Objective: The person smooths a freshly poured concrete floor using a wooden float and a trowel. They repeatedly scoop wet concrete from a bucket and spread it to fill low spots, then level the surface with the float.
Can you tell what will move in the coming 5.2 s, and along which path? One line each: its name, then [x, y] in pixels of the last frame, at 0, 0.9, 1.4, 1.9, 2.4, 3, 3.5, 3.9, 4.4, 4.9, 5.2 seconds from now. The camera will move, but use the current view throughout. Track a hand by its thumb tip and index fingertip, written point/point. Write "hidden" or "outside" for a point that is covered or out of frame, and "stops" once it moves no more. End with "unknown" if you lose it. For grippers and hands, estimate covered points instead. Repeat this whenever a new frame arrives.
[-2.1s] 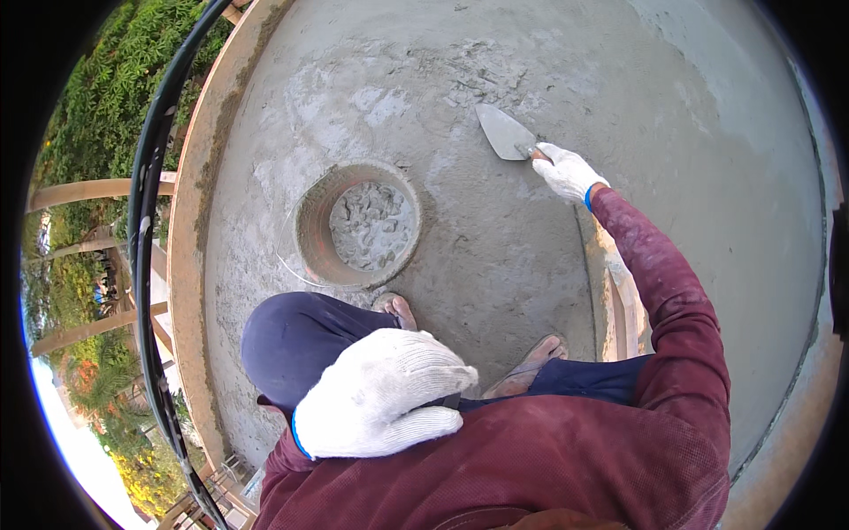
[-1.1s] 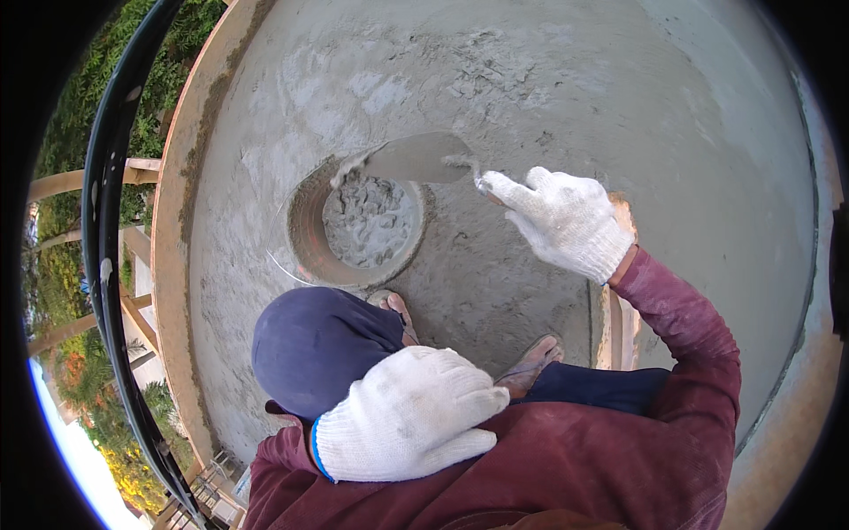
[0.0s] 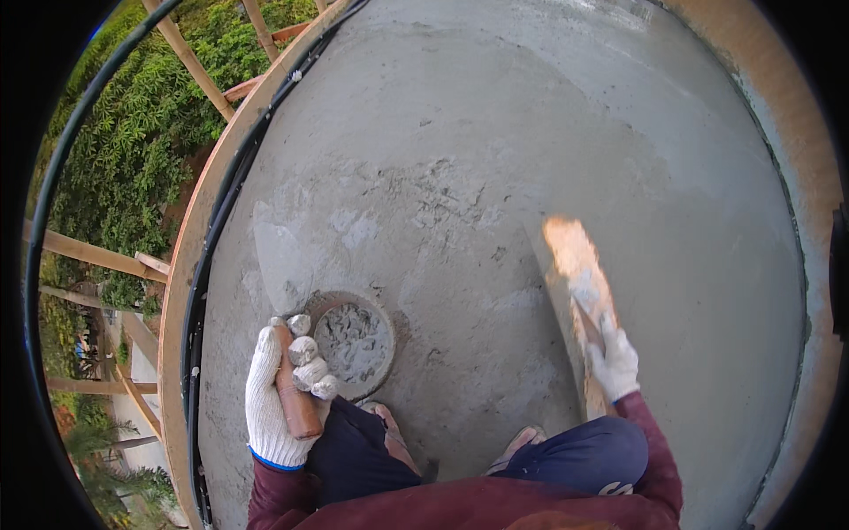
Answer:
metal trowel with wooden handle: [285, 294] [270, 292] [267, 277] [280, 276] [295, 275] [287, 270] [310, 269] [308, 267] [307, 265] [322, 269] [323, 266]
long wooden float: [586, 311] [467, 200] [454, 222] [444, 199] [425, 203] [481, 228] [480, 195] [472, 193] [447, 234] [446, 224] [439, 245]
left hand: [260, 328]/[293, 318] [236, 336]/[266, 325] [240, 318]/[263, 307] [252, 313]/[280, 303] [259, 313]/[292, 303] [249, 311]/[265, 307] [269, 306]/[305, 296] [269, 301]/[305, 294] [272, 300]/[306, 293] [280, 308]/[319, 297] [286, 304]/[320, 292]
right hand: [593, 350]/[606, 314] [465, 204]/[472, 169] [459, 230]/[460, 190] [441, 192]/[440, 158] [422, 196]/[424, 166] [481, 230]/[491, 190] [485, 192]/[486, 161] [474, 188]/[478, 155] [463, 240]/[451, 208] [460, 237]/[446, 206] [450, 258]/[434, 224]

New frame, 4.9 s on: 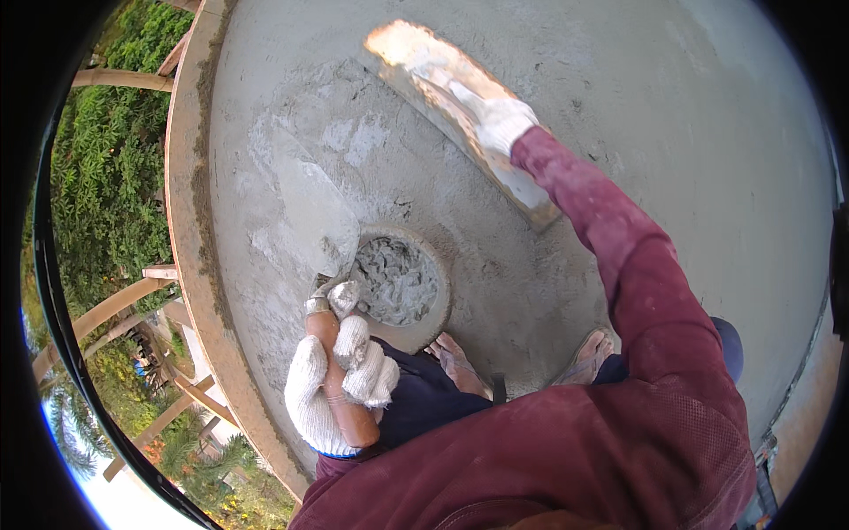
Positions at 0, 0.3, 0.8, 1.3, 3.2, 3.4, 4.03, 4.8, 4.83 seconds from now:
metal trowel with wooden handle: [328, 252] [327, 247] [341, 250] [332, 240] [238, 292] [248, 277] [261, 277] [249, 334] [248, 334]
long wooden float: [464, 113] [462, 139] [454, 102] [593, 136] [469, 142] [429, 116] [482, 112] [631, 133] [626, 117]
left hand: [296, 335]/[338, 285] [301, 329]/[337, 280] [307, 341]/[344, 286] [290, 315]/[333, 278] [237, 328]/[251, 312] [244, 308]/[259, 296] [249, 310]/[265, 296] [248, 359]/[258, 349] [248, 357]/[259, 348]
right hand: [484, 123]/[457, 89] [477, 150]/[448, 113] [462, 99]/[447, 74] [596, 145]/[602, 103] [480, 140]/[451, 110] [438, 120]/[410, 100] [505, 119]/[473, 96] [635, 146]/[656, 110] [628, 127]/[647, 91]

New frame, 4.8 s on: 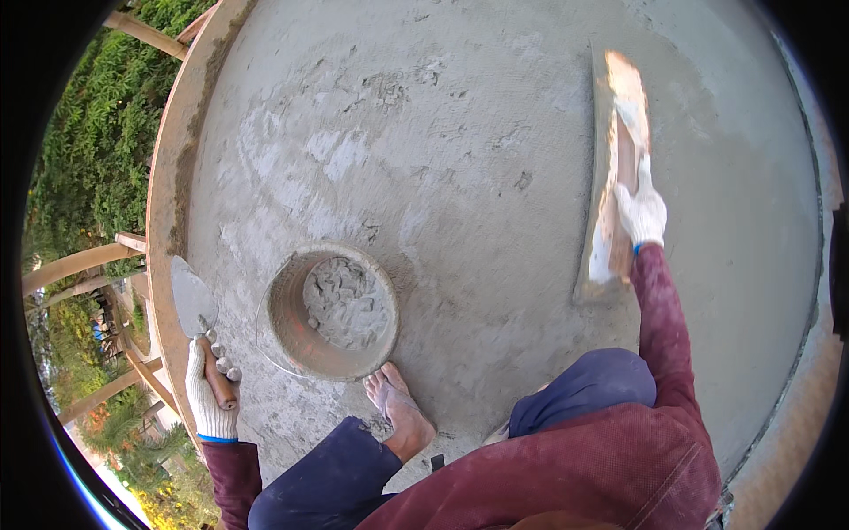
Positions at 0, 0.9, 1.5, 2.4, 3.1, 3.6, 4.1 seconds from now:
metal trowel with wooden handle: [199, 318] [204, 260] [206, 282] [212, 254] [244, 254] [224, 281] [224, 288]
long wooden float: [618, 175] [519, 263] [460, 133] [461, 204] [410, 83] [505, 91] [490, 81]
left hand: [195, 341]/[207, 334] [201, 279]/[217, 280] [201, 297]/[217, 295] [210, 279]/[231, 274] [236, 277]/[256, 276] [223, 307]/[242, 300] [218, 316]/[237, 307]
right hand: [618, 185]/[646, 152] [561, 283]/[549, 244] [474, 131]/[460, 95] [477, 222]/[455, 180] [384, 74]/[408, 62] [512, 86]/[501, 48] [498, 80]/[482, 43]

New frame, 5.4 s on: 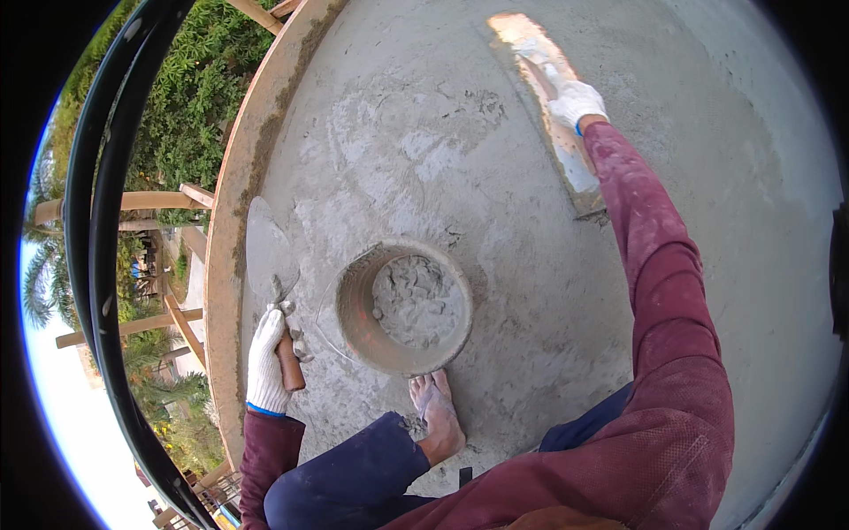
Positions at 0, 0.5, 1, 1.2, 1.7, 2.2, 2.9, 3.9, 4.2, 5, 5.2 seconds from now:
metal trowel with wooden handle: [275, 281] [280, 276] [299, 258] [275, 273] [314, 220] [366, 170] [259, 268] hidden hidden [218, 249] [218, 253]
long wooden float: [554, 106] [585, 185] [589, 171] [622, 207] [533, 163] [699, 241] [735, 238] [616, 507] [645, 493] [768, 332] [763, 295]
left hand: [273, 317]/[286, 306] [276, 308]/[291, 298] [283, 296]/[299, 287] [273, 316]/[284, 302] [301, 261]/[317, 250] [344, 203]/[360, 199] [272, 284]/[273, 284] [314, 223]/[302, 212] [302, 220]/[289, 208] [238, 281]/[224, 269] [242, 280]/[233, 270]
right hand: [558, 106]/[549, 72] [608, 206]/[593, 167] [604, 197]/[594, 158] [641, 236]/[639, 194] [534, 168]/[517, 125] [699, 248]/[714, 212] [734, 226]/[743, 209] [615, 509]/[624, 524] [657, 496]/[653, 513] [773, 329]/[785, 333] [766, 296]/[782, 291]

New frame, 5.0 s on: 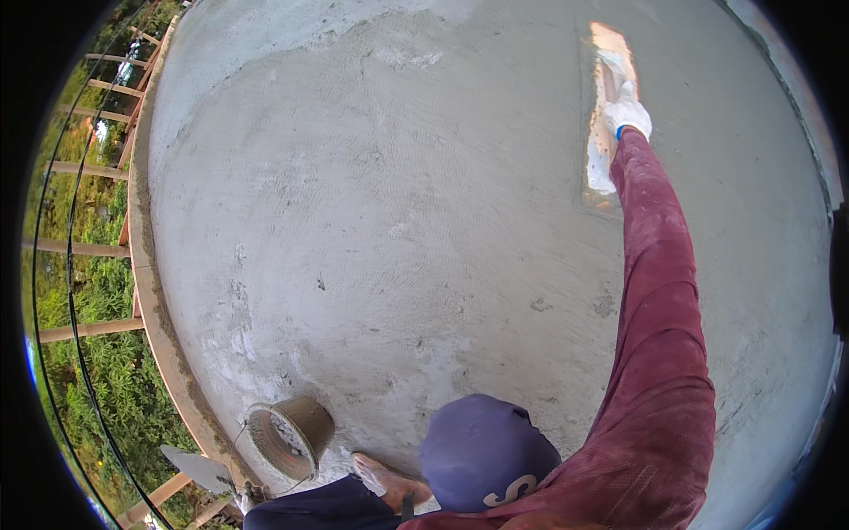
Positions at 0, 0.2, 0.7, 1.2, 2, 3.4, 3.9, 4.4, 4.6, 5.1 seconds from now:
metal trowel with wooden handle: [215, 477] [217, 479] [207, 462] [232, 436] [228, 490] hidden hidden hidden hidden outside
long wooden float: [610, 111] [552, 103] [413, 231] [494, 310] hidden hidden hidden hidden hidden [787, 403]
bucket of wet concrete: [289, 436] [289, 436] [289, 436] [289, 436] [329, 476] outside outside outside outside outside
left hand: [237, 486]/[229, 485] [238, 484]/[233, 482] [236, 481]/[235, 474] [259, 471]/[261, 461] [255, 512]/[265, 509] unknown
right hand: [608, 103]/[627, 85] [552, 101]/[563, 72] [434, 244]/[413, 208] [571, 330]/[529, 303] unknown

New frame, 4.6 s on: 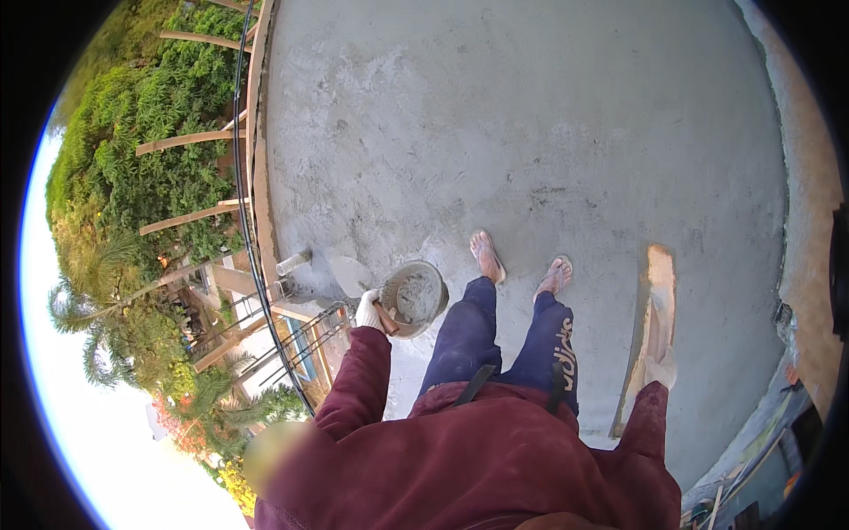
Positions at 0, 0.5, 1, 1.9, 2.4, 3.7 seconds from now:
metal trowel with wooden handle: [357, 284] [414, 237] [426, 212] [422, 171] [418, 183] [405, 205]
long wooden float: [650, 337] [638, 261] [565, 172] [649, 213] [596, 199] [571, 141]
bucket of wet concrete: [413, 297] [455, 237] [469, 223] [460, 192] [458, 191] [457, 206]
left hand: [374, 291]/[379, 295] [427, 253]/[428, 255] [434, 228]/[435, 232] [434, 186]/[438, 183] [427, 194]/[430, 192] [417, 216]/[418, 217]
right hand: [648, 360]/[669, 346] [640, 284]/[656, 271] [563, 185]/[574, 168] [652, 226]/[665, 208] [599, 214]/[613, 199] [581, 160]/[582, 140]

